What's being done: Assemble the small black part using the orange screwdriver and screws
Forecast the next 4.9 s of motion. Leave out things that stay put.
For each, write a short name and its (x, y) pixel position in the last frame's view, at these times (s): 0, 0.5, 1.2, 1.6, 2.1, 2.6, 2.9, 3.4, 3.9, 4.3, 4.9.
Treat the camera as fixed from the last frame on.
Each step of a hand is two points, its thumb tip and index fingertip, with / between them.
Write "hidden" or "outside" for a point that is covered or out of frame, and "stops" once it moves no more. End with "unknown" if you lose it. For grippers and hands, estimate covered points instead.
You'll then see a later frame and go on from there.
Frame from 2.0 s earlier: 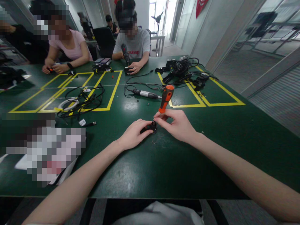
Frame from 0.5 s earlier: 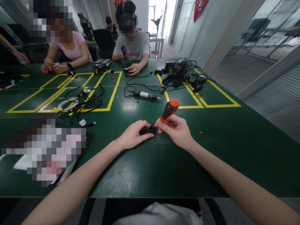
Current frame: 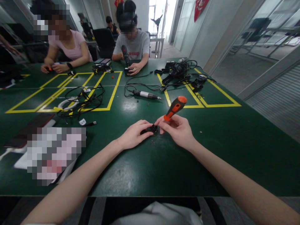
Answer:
left hand: (154, 133)/(155, 132) (154, 134)/(154, 130) (155, 136)/(147, 132) stops
right hand: (157, 124)/(160, 125) (159, 122)/(163, 121) (159, 123)/(160, 125) (159, 124)/(161, 125) (159, 124)/(162, 124) (159, 124)/(162, 125) (162, 119)/(159, 119) (162, 120)/(162, 120) (162, 120)/(164, 122) (161, 122)/(163, 123) (161, 123)/(161, 125)

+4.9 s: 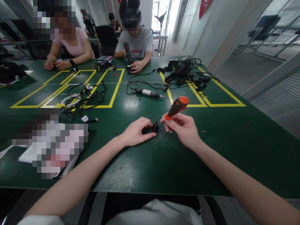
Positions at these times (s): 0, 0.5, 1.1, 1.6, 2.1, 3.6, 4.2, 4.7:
orange and black screwdriver: (173, 111) (174, 107) (171, 107) (171, 107) (171, 105) (167, 112) (171, 111) (168, 111)
left hand: (156, 135)/(150, 131) (156, 134)/(149, 131) (156, 135)/(149, 131) (155, 135)/(149, 131) (155, 135)/(149, 131) (155, 134)/(150, 131) (155, 135)/(149, 131) (155, 134)/(155, 124)

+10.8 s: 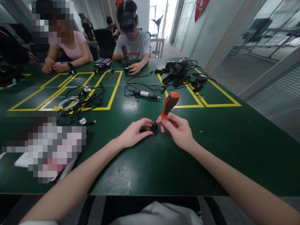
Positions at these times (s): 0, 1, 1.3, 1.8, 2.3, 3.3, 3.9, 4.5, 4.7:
orange and black screwdriver: (167, 108) (166, 109) (165, 109) (165, 111) (157, 102) (160, 109) (163, 109) (158, 108) (160, 108)
small black plastic part: (150, 128) (154, 129) (158, 130) (157, 133) (160, 129) (160, 129) (159, 130) (157, 131) (159, 130)
left hand: (153, 133)/(154, 124) (153, 132)/(161, 121) (152, 120)/(153, 100) (174, 112)/(182, 109) (160, 100)/(167, 100) (165, 103)/(176, 101) (168, 107)/(181, 101) (160, 106)/(177, 101) (163, 105)/(185, 100)
right hand: (162, 120)/(161, 125) (162, 119)/(157, 124) (161, 120)/(156, 125) (158, 124)/(154, 126) (154, 133)/(150, 124) (152, 130)/(155, 130) (150, 134)/(156, 129) (148, 134)/(152, 127) (157, 126)/(154, 124)

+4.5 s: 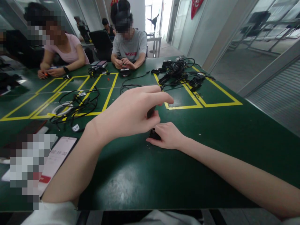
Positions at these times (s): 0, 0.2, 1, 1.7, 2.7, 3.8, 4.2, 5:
left hand: (153, 111)/(172, 105) (156, 110)/(180, 103) (157, 112)/(170, 108) (158, 104)/(172, 103) (155, 95)/(162, 114) (176, 103)/(160, 113) (152, 110)/(166, 108) (155, 108)/(170, 103)
right hand: (145, 138)/(149, 131) (153, 130)/(151, 128) (153, 131)/(155, 134) (155, 137)/(155, 132) stops

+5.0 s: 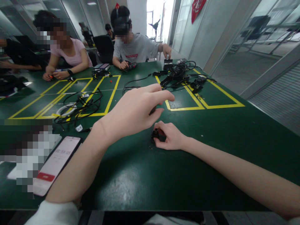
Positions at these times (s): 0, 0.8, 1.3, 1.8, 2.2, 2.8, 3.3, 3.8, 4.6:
orange and black screwdriver: (153, 111) (153, 115) (151, 114) (150, 116) (149, 117) (150, 115) (154, 116) (155, 113) (159, 114)
left hand: (157, 108)/(172, 104) (156, 115)/(169, 108) (156, 115)/(172, 107) (156, 118)/(170, 107) (154, 116)/(169, 108) (154, 114)/(167, 109) (157, 113)/(174, 107) (158, 115)/(178, 98) (161, 112)/(173, 105)

